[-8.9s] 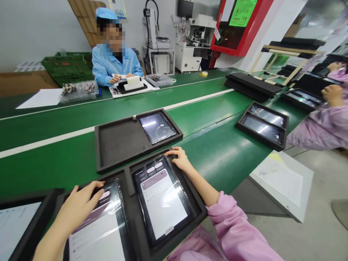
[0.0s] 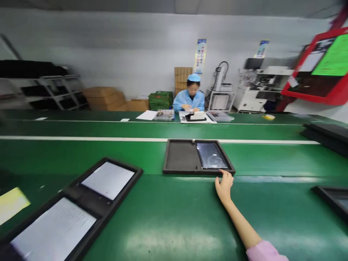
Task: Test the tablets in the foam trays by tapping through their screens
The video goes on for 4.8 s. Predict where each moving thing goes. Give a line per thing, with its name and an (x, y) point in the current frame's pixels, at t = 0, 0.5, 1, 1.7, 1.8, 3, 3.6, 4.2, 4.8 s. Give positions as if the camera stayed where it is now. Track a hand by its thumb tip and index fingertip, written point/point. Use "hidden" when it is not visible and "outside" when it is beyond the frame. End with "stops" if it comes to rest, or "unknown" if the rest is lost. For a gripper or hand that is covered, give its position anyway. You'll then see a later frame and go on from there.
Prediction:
black foam tray with two tablets: (84, 203) (113, 211) (146, 219) (183, 231) stops
right hand: (218, 178)/(218, 172) (191, 218)/(189, 208) outside/(176, 245) (208, 238)/(204, 221) (197, 250)/(191, 229) (224, 225)/(211, 222) (211, 223)/(202, 222) (213, 202)/(207, 204) (207, 191)/(202, 193)

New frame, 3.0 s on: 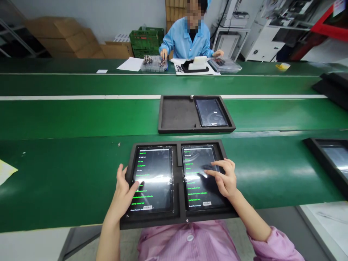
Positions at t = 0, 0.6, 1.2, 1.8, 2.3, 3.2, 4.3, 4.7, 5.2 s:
left hand: (136, 179)/(122, 164) (139, 182)/(144, 175) (148, 160)/(151, 158) (167, 153)/(166, 153) (160, 149)/(162, 152) (170, 144)/(170, 142) (161, 147)/(170, 145) (160, 152)/(170, 146) (162, 146)/(170, 146)
right hand: (217, 175)/(204, 173) (205, 173)/(195, 173) (207, 157)/(201, 158) (202, 147)/(196, 149) (210, 143)/(204, 151) (216, 147)/(210, 143) (216, 150)/(206, 150) (217, 149)/(206, 149) (219, 151)/(209, 145)

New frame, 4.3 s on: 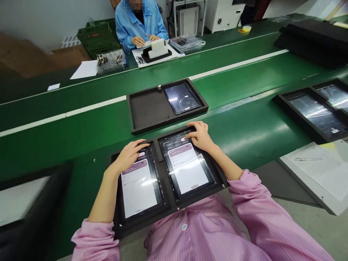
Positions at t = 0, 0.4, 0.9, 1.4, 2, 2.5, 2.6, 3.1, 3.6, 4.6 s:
left hand: (138, 152)/(148, 145) (139, 157)/(149, 146) (138, 150)/(149, 146) (149, 171)/(151, 147) (148, 175)/(152, 150) (133, 162)/(134, 148) (124, 165)/(123, 153) (104, 187)/(107, 184) (107, 188)/(114, 191) (119, 184)/(109, 174)
right hand: (194, 136)/(184, 140) (195, 135)/(185, 138) (196, 136)/(187, 134) (195, 155)/(189, 160) (197, 154)/(191, 160) (197, 153)/(191, 157) (194, 156)/(189, 158) (187, 161)/(179, 162) (190, 163)/(194, 164) (179, 184)/(173, 173)

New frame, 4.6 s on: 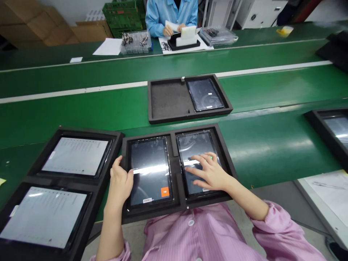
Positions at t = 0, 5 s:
black foam tray with two tablets: (63, 183) (171, 173)
left hand: (131, 169)/(122, 156) (156, 199)/(163, 189)
right hand: (192, 181)/(187, 169) (221, 168)/(216, 159)

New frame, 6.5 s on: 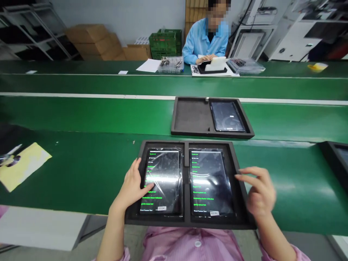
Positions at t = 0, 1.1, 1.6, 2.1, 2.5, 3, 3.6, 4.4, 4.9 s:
left hand: (150, 180)/(139, 159) (147, 187)/(152, 174) (168, 159)/(182, 149) (173, 161)/(182, 155) (170, 154)/(171, 154) (176, 149)/(178, 148) (179, 144)/(178, 148) (172, 148)/(176, 145) (171, 146)/(174, 143)

